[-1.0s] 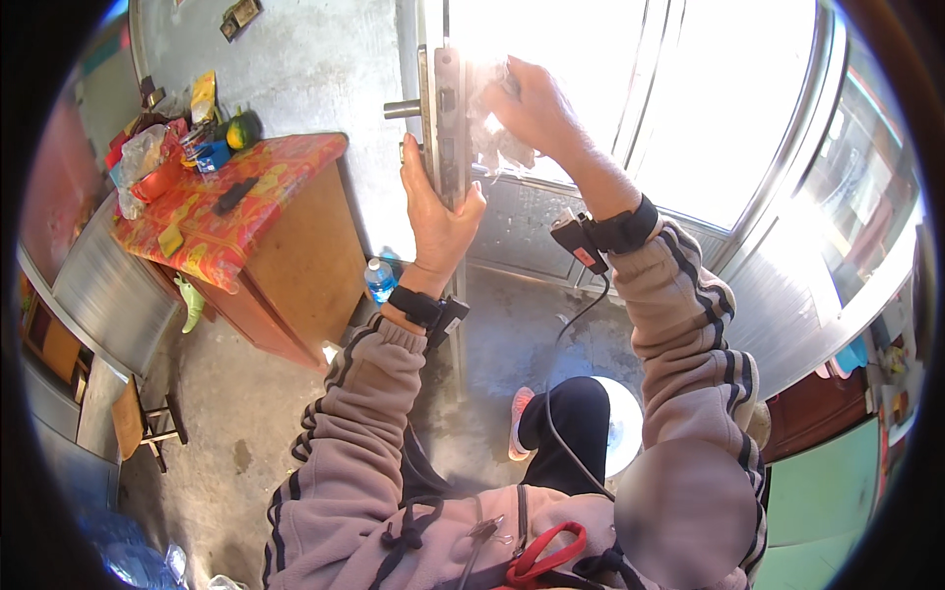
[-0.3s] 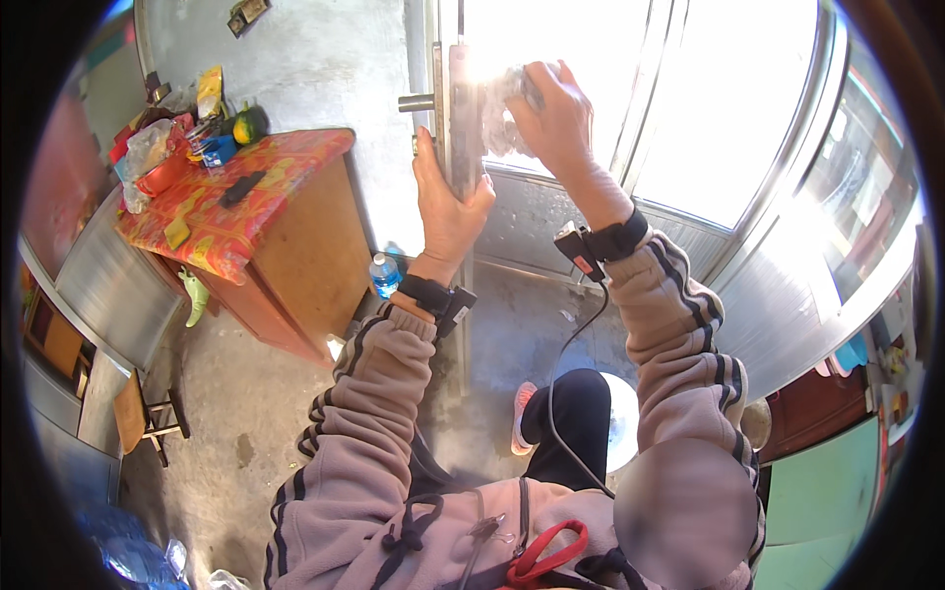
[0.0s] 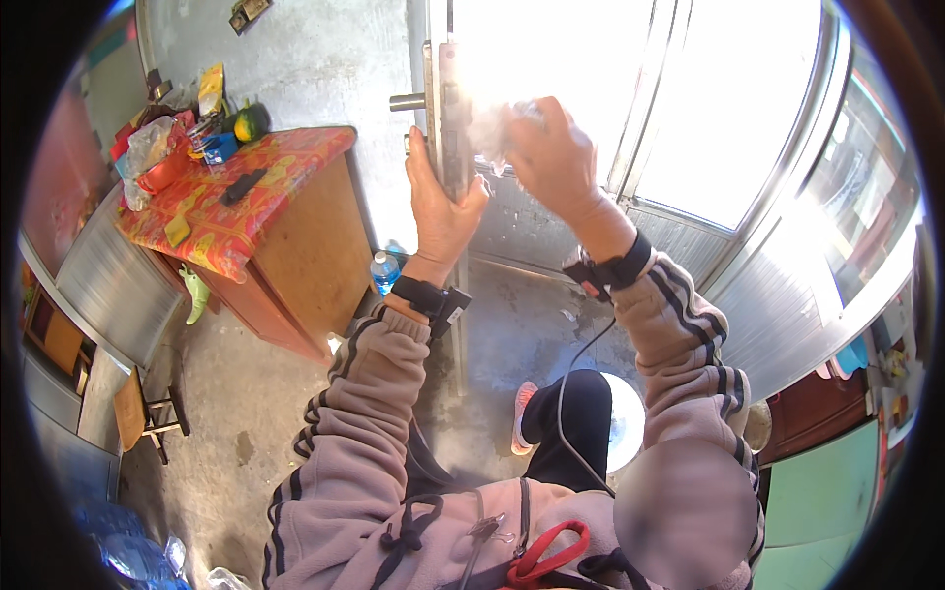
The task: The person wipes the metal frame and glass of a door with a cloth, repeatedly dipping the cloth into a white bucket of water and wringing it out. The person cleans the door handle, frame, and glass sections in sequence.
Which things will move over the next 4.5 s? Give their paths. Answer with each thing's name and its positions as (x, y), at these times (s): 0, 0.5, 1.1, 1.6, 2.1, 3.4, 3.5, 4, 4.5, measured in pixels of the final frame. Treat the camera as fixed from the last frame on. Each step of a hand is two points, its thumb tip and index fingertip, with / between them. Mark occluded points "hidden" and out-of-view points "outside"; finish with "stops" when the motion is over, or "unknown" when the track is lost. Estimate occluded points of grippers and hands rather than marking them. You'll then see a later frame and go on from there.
crumpled gray-white cloth: (496, 133) (507, 115) (514, 141) (509, 82) (471, 108) (472, 156) (471, 143) (480, 132) (481, 108)
right hand: (509, 149)/(501, 114) (516, 118)/(515, 82) (524, 144)/(522, 104) (511, 61)/(515, 50) (484, 104)/(480, 57) (480, 146)/(478, 96) (484, 131)/(483, 83) (491, 116)/(493, 68) (500, 104)/(497, 46)

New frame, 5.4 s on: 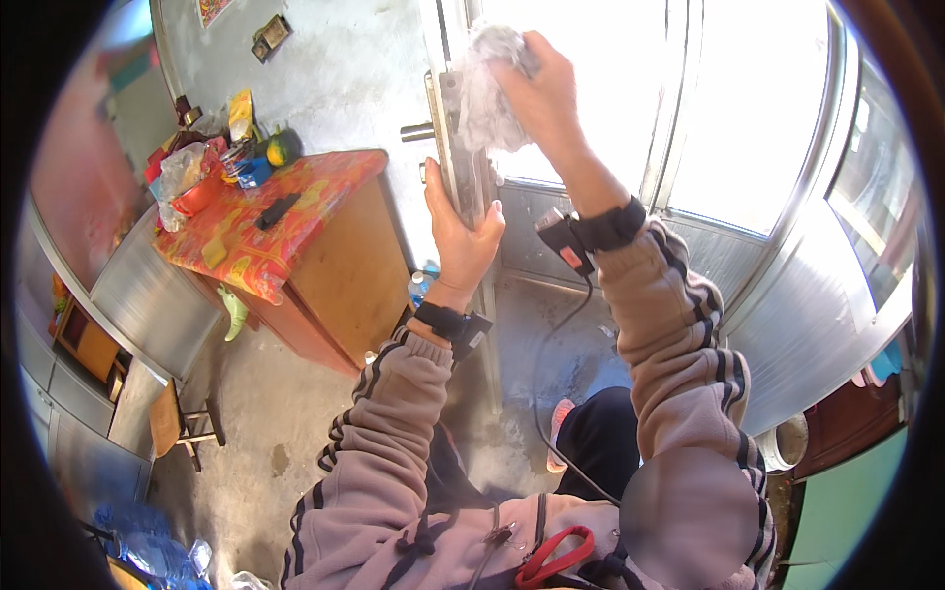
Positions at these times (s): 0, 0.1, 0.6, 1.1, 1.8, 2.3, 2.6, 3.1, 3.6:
crumpled gray-white cloth: (490, 88) (514, 104) (491, 114) (480, 166) (491, 212) (484, 282) (454, 283) (369, 219) (445, 187)
left hand: (497, 205)/(427, 158) (496, 205)/(426, 158) (495, 205)/(426, 159) (501, 204)/(429, 159) (507, 220)/(429, 162) (512, 314)/(448, 249) (468, 285)/(433, 249) (346, 197)/(336, 182) (463, 202)/(421, 167)
right hand: (493, 64)/(501, 46) (515, 82)/(520, 61) (489, 95)/(503, 77) (497, 172)/(493, 145) (507, 214)/(503, 190) (484, 293)/(483, 261) (475, 327)/(470, 246) (493, 311)/(513, 247) (477, 303)/(486, 264)

